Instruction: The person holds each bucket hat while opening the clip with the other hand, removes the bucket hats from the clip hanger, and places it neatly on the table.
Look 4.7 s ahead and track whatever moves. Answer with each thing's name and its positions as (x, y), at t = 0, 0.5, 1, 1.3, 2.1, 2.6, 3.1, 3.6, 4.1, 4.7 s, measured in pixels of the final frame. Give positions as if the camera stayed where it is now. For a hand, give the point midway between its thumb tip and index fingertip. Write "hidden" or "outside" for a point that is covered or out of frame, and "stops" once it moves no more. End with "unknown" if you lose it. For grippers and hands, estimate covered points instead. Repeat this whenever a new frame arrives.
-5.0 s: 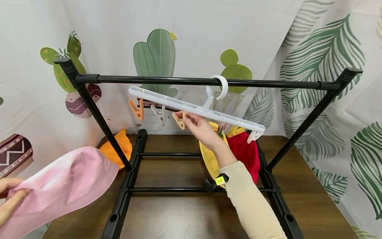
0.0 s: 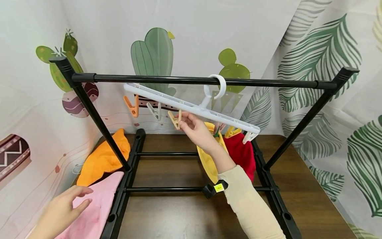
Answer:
left hand: (91, 198) (109, 185) (126, 175) (137, 171) (162, 156) (175, 149) (189, 140) (200, 131) (209, 127) (217, 124)
right hand: (179, 120) (181, 122) (183, 130) (187, 135) (215, 145) (226, 147) (227, 154) (227, 161) (229, 164) (233, 167)

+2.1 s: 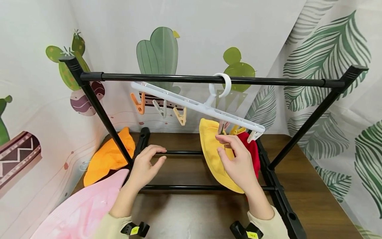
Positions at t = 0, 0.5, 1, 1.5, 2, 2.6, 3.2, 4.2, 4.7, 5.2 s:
yellow bucket hat: (215, 156) (215, 156) (215, 156) (217, 155) (220, 156) (220, 157) (223, 158) (226, 158) (227, 159) (227, 161)
left hand: (167, 155) (180, 147) (193, 138) (205, 130) (213, 126) (221, 122) (227, 126) stops
right hand: (219, 144) (230, 145) (231, 153) (231, 159) (233, 162) (238, 166) (241, 166) (242, 166) (245, 166) (248, 165)

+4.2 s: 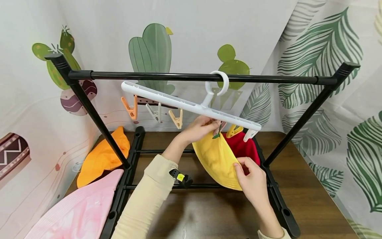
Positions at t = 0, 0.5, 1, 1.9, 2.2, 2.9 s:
yellow bucket hat: (218, 158) (219, 160) (220, 162) (230, 172) (234, 174) (248, 170)
right hand: (236, 165) (239, 164) (243, 163) (251, 171) (257, 175) (281, 173)

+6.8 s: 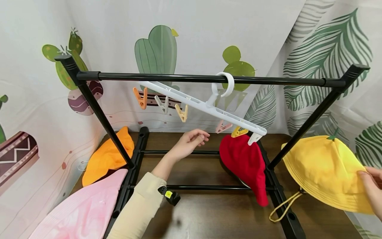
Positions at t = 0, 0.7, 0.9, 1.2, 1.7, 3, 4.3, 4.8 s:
yellow bucket hat: (327, 171) (311, 156) (306, 154) (296, 157) (289, 159) (283, 154) (286, 155) (286, 156)
left hand: (208, 137) (202, 142) (201, 142) (202, 142) (210, 144) (235, 149) (250, 141) (250, 137)
right hand: (366, 170) (341, 153) (335, 152) (321, 155) (308, 161) (298, 170) (294, 175) (296, 175)

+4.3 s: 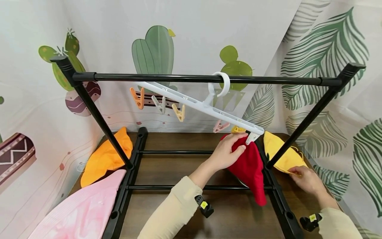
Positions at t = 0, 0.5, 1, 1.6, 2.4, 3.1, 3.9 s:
left hand: (248, 141) (248, 137) (250, 136) (252, 136) (251, 136) (254, 135) (255, 135)
right hand: (293, 175) (294, 175) (296, 175) (281, 170) (268, 166) (257, 167) (263, 169)

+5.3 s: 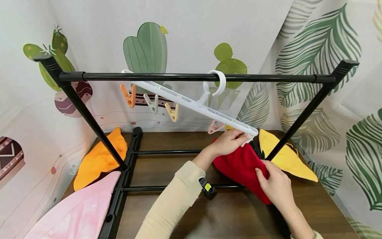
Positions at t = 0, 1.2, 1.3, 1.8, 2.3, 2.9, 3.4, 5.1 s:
red bucket hat: (242, 167) (244, 169) (243, 169) (244, 169) (248, 170) (255, 170) (265, 169) hidden
right hand: (260, 167) (263, 168) (263, 168) (263, 168) (269, 169) (281, 168) (295, 166) unknown

